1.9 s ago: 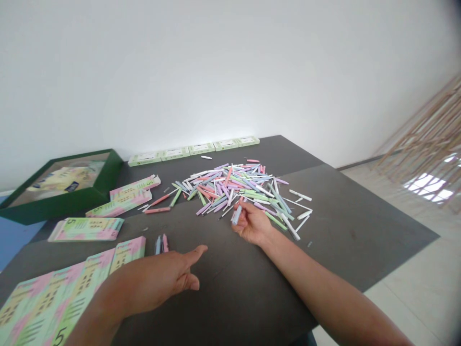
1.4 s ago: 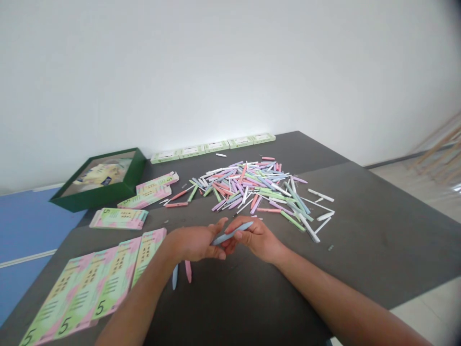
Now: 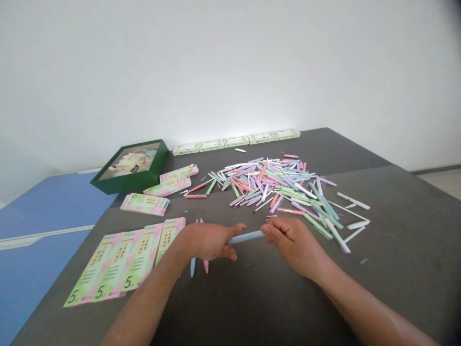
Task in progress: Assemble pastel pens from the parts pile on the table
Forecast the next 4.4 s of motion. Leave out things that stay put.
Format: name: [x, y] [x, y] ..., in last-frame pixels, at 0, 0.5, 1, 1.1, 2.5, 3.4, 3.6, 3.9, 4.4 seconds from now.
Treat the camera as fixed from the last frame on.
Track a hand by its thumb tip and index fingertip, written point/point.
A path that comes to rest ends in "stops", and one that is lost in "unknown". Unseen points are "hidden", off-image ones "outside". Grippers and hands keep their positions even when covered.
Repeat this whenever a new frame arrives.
light blue pen barrel: [236, 239] [236, 241] [237, 243] [233, 240] [287, 206] [257, 217] [247, 224] [253, 225] [252, 235]
light blue tapered pen tip section: [254, 235] [255, 238] [246, 240] [244, 240] [273, 241] [234, 218] [222, 219] [262, 212] [269, 230]
left hand: [234, 258]/[245, 227] [232, 258]/[245, 230] [236, 262]/[242, 249] [230, 250]/[240, 224] [241, 270]/[252, 234] [251, 256]/[250, 216] [255, 252]/[251, 213] [268, 250]/[264, 215] [256, 253]/[269, 224]
right hand: [262, 227]/[273, 245] [263, 232]/[273, 247] [255, 257]/[253, 254] [253, 246]/[253, 243] [289, 192]/[290, 214] [273, 213]/[269, 215] [263, 230]/[257, 229] [246, 241]/[239, 246] [264, 245]/[260, 245]

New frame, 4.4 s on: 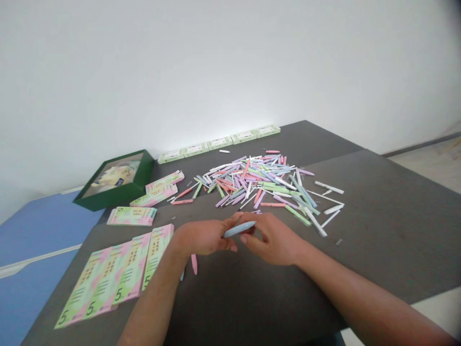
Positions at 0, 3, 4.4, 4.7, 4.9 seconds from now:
light blue pen barrel: [231, 233] [230, 232] hidden [214, 237] [215, 237]
left hand: [236, 249]/[249, 220] [231, 248]/[232, 243] unknown
right hand: [241, 241]/[238, 241] [247, 228]/[248, 230] [246, 222]/[255, 229] [241, 230]/[236, 220] [232, 238]/[228, 228]

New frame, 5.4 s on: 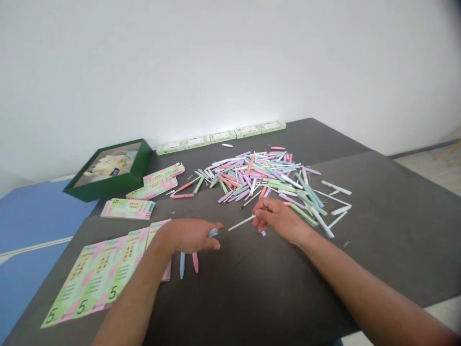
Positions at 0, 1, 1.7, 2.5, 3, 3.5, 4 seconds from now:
light blue pen barrel: [212, 233] [221, 229] [217, 226] [218, 219] [224, 214] [272, 175] [249, 201]
left hand: [219, 246]/[222, 230] [226, 239]/[227, 214] [218, 237]/[215, 202] [208, 237]/[211, 199] [206, 244]/[211, 205] [202, 250]/[207, 208] [228, 245]/[226, 198]
right hand: [255, 213]/[256, 216] [224, 224]/[226, 233] [230, 223]/[228, 231] [231, 218]/[227, 225] [233, 216]/[231, 227] [287, 168]/[286, 181] [261, 204]/[257, 199]

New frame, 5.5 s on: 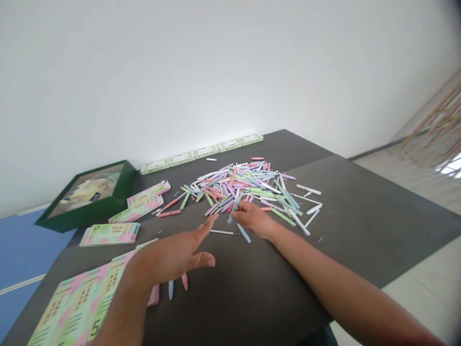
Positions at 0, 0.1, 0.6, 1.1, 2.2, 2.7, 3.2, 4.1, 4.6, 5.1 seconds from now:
light blue pen barrel: [233, 210] [239, 206] [230, 218] [233, 208] [224, 216] [230, 218] [231, 220] [211, 245] [205, 242] hidden
left hand: [218, 257]/[215, 216] [218, 260]/[214, 220] [211, 273]/[212, 235] [211, 272]/[214, 237] [203, 271]/[213, 241] [200, 273]/[215, 242] [200, 276]/[214, 248] [225, 260]/[220, 218] [214, 253]/[215, 221] unknown
right hand: [232, 214]/[232, 213] [234, 214]/[232, 211] [231, 221]/[227, 218] [235, 207]/[232, 201] [233, 217]/[233, 212] [233, 219]/[229, 219] [232, 221]/[226, 220] [207, 259]/[205, 258] [255, 219]/[255, 215] [250, 217]/[247, 210]

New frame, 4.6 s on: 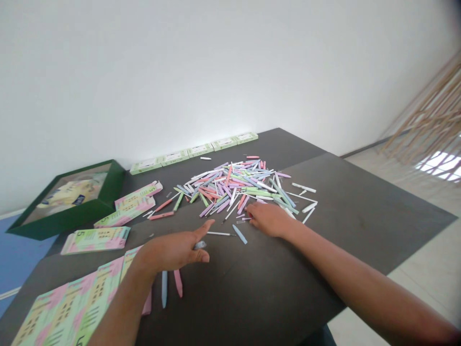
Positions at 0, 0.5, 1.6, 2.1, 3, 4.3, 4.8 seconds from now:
light blue pen barrel: [200, 245] hidden [200, 244] [202, 245] [205, 248] [207, 249] [208, 251]
small pastel pen plunger: [240, 217] hidden hidden [217, 236] [211, 244] [211, 246] hidden
right hand: [252, 219]/[251, 214] [247, 217]/[243, 210] [227, 221]/[224, 216] [219, 230]/[222, 230] [217, 244]/[217, 241] [221, 248]/[219, 249] [220, 251]/[219, 252]

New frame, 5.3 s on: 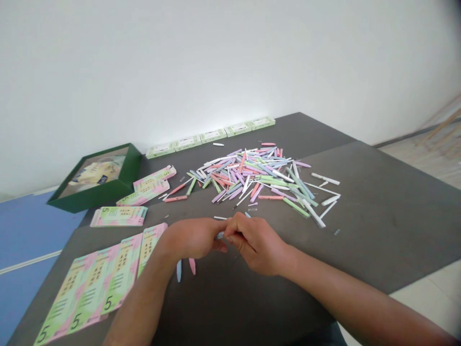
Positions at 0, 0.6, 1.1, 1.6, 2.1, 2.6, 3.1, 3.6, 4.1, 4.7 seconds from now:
light blue pen barrel: [220, 235] [199, 218] [199, 222] [200, 232] [190, 245] [151, 253] [137, 258] [172, 257] [192, 254] [199, 259]
left hand: [223, 247]/[226, 248] [210, 229]/[208, 199] [211, 236]/[211, 201] [212, 244]/[213, 209] [202, 257]/[205, 219] [162, 261]/[171, 230] [148, 264]/[161, 228] [183, 266]/[192, 227] [200, 266]/[211, 232] [202, 273]/[213, 241]
right hand: [232, 239]/[229, 240] [251, 198]/[252, 197] [230, 218]/[221, 221] [239, 211]/[230, 213] [259, 189]/[257, 190] [174, 238]/[173, 235] [168, 239]/[160, 242] [233, 244]/[233, 240] [244, 233]/[233, 231] [246, 215]/[240, 214]

